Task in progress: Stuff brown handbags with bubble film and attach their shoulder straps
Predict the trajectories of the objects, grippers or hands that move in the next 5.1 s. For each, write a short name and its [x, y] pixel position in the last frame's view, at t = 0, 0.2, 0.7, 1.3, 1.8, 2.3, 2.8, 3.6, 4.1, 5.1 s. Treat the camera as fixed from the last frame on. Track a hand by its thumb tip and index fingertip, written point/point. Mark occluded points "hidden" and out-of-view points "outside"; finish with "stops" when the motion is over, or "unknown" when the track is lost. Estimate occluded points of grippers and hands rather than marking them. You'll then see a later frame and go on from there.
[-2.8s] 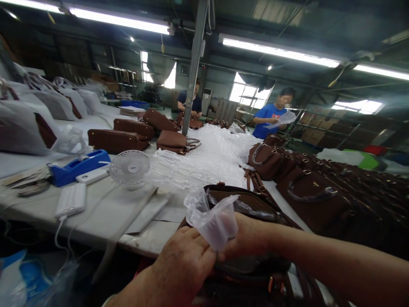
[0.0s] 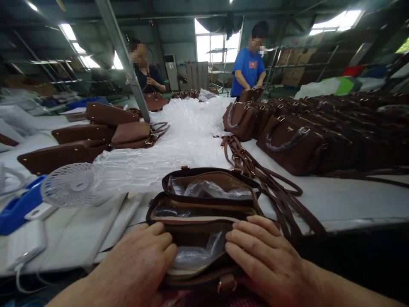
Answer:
brown leather handbag: [204, 235] [215, 226] [215, 226] [212, 207] [221, 211] [202, 219] [181, 251] [200, 241] [198, 239] [167, 243]
clear bubble film piece: [197, 253] [228, 231] [231, 232] [234, 222] [238, 211] [185, 243] [185, 243] [185, 243] [185, 243] hidden
left hand: [174, 270]/[176, 268] [214, 247]/[218, 246] [225, 251]/[230, 240] [276, 279]/[268, 254] [221, 226]/[229, 208] [174, 209]/[177, 200] [245, 234]/[228, 210] [226, 195]/[218, 207] [227, 199]/[219, 208] [117, 206]/[121, 208]
right hand: [236, 271]/[225, 251] [256, 256]/[248, 245] [260, 252]/[254, 245] [259, 253]/[254, 240] [240, 228]/[264, 191] [252, 199]/[237, 189] [233, 199]/[234, 204] [233, 197]/[236, 204] [249, 204]/[263, 221] [232, 220]/[232, 225]

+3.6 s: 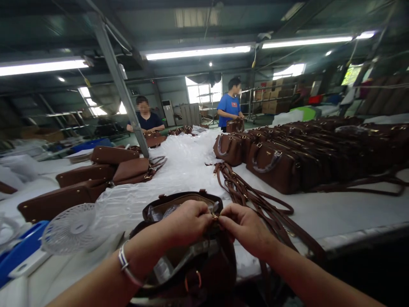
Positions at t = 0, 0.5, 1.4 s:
brown leather handbag: [192, 260] [191, 261] [165, 272]
left hand: [211, 216]/[206, 228] [214, 221]/[208, 230] [121, 241]/[122, 244]
right hand: [215, 217]/[221, 224] [231, 223]/[246, 238] [219, 239]/[220, 245]

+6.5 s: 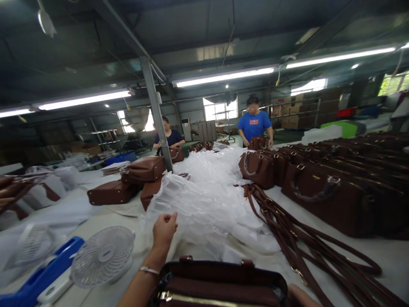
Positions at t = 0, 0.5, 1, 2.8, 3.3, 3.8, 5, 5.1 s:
brown leather handbag: hidden hidden [215, 303] [214, 295] outside outside stops
stack of bubble film sheets: [189, 209] [197, 196] stops
brown shoulder strap: hidden hidden hidden hidden [319, 252] [303, 223] [199, 250] [177, 252]
left hand: [179, 213]/[177, 218] [196, 207]/[194, 196] [188, 207]/[185, 204] unknown

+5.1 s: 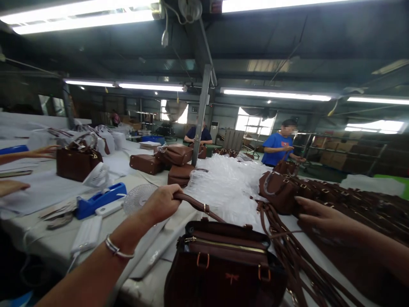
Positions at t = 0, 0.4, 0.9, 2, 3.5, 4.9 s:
brown leather handbag: [225, 269] [225, 269] [225, 269] [225, 269] [224, 276] [228, 279]
brown shoulder strap: [208, 210] [200, 197] [183, 213] [181, 227] [259, 186] [250, 216]
left hand: [179, 199]/[182, 200] [192, 204]/[195, 204] [184, 214]/[180, 229] [172, 230]/[171, 242] [180, 234]/[179, 236] [241, 226]/[236, 207]
right hand: [286, 212]/[282, 194] [210, 205]/[202, 191] [185, 225]/[175, 212] [180, 229]/[184, 232] [273, 178]/[265, 169] [261, 217]/[249, 207]

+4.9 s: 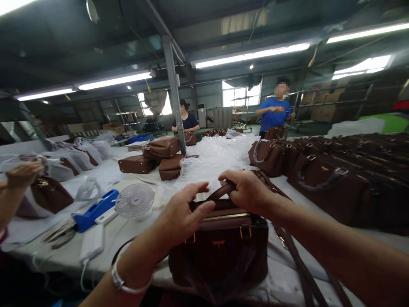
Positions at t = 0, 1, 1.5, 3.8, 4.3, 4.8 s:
brown shoulder strap: [222, 190] [236, 198] [247, 195] [46, 89] [264, 43] [176, 132]
left hand: [207, 203]/[206, 186] [237, 203]/[238, 189] [246, 197]/[248, 189] [46, 59]/[71, 85] unknown
right hand: [232, 188]/[221, 183] [237, 204]/[233, 202] [251, 194]/[255, 207] [217, 211]/[214, 184] [167, 155]/[176, 160] [182, 110]/[178, 126]

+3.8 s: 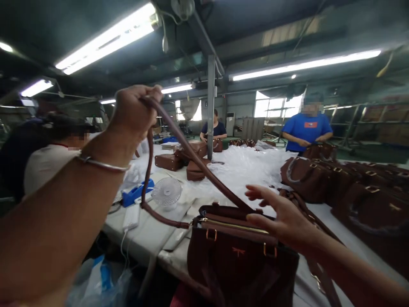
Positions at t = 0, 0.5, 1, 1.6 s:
brown shoulder strap: [152, 104] [324, 82] [225, 139] [209, 154]
left hand: [160, 88]/[161, 101] outside/[303, 42] [214, 157]/[210, 167] [193, 153]/[203, 150]
right hand: [249, 214]/[247, 190] [211, 156]/[217, 161] [235, 123]/[226, 134] [190, 154]/[195, 152]

